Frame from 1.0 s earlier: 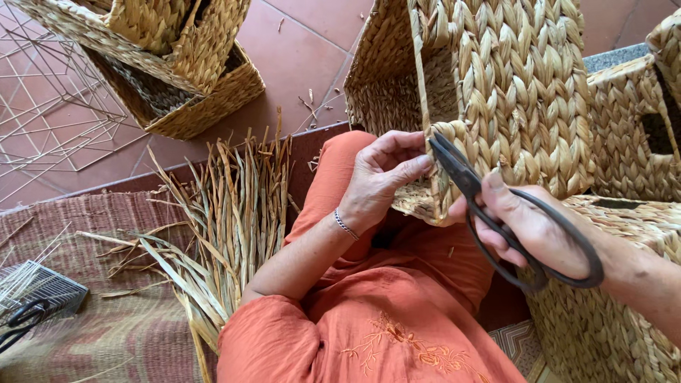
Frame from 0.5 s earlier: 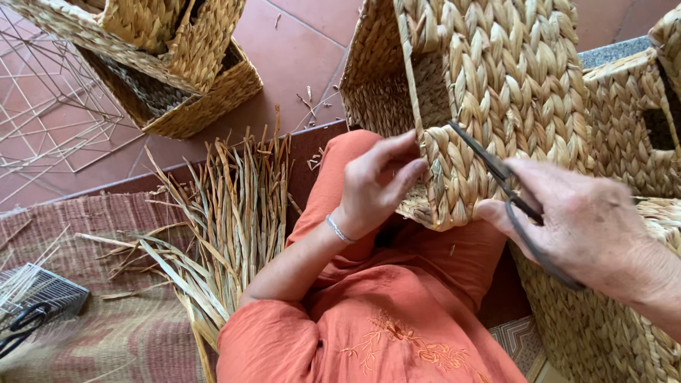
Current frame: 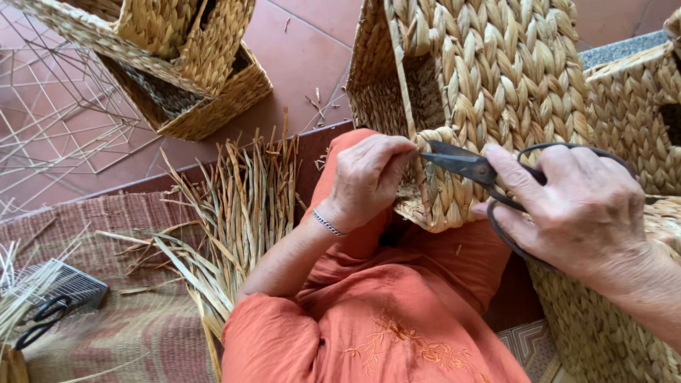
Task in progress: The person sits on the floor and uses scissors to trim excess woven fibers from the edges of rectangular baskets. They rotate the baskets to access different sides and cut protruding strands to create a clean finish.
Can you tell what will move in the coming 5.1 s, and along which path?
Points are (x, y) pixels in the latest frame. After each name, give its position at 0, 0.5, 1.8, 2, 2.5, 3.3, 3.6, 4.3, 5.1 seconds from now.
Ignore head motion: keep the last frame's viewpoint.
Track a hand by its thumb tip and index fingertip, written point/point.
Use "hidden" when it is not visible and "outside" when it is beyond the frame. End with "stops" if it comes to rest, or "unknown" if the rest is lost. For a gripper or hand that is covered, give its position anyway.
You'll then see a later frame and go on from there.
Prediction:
black metal scissors: (511, 179) (509, 173) (619, 148) (650, 127) (613, 119) (568, 65) (560, 45) (525, 42) (580, 180)
rectangular woven basket: (468, 101) (480, 101) (482, 102) (474, 92) (465, 81) (454, 86) (441, 92) (447, 93) (465, 98)
left hand: (412, 155)/(410, 146) (410, 156)/(424, 135) (425, 122)/(428, 101) (426, 119)/(424, 92) outside outside outside outside outside
right hand: (487, 203)/(492, 147) (492, 183)/(484, 140) (595, 184)/(591, 123) (652, 156)/(613, 111) (603, 101)/(595, 94) (541, 80)/(578, 35) (534, 67)/(574, 16) (505, 55)/(542, 32) (601, 163)/(561, 169)

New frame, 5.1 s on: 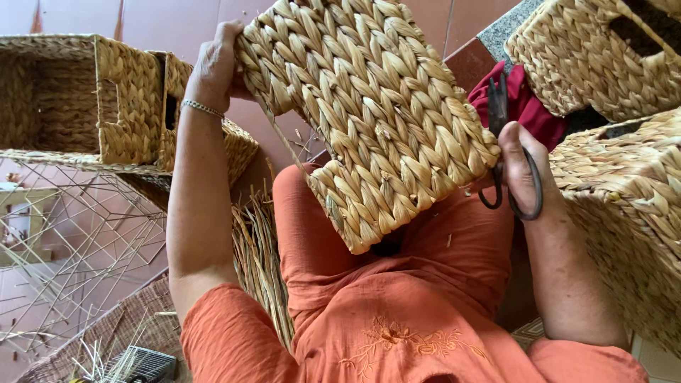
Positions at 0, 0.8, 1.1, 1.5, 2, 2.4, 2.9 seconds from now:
black metal scissors: (504, 149) (465, 163) (447, 170) (456, 162) (456, 156) (464, 159) (468, 164)
rectangular woven basket: (364, 117) (359, 78) (349, 92) (357, 92) (361, 108) (368, 110) (368, 109)
left hand: (233, 18)/(255, 43) (270, 106)/(251, 66) (285, 130)/(266, 97) (321, 161)/(298, 124) (325, 174)/(326, 147) (332, 160)/(333, 149) (334, 155)/(339, 159)
right hand: (509, 129)/(489, 143) (479, 141)/(457, 149) (450, 149)/(436, 159) (449, 145)/(452, 144) (440, 143)/(456, 132) (448, 147)/(463, 137) (451, 156)/(465, 148)

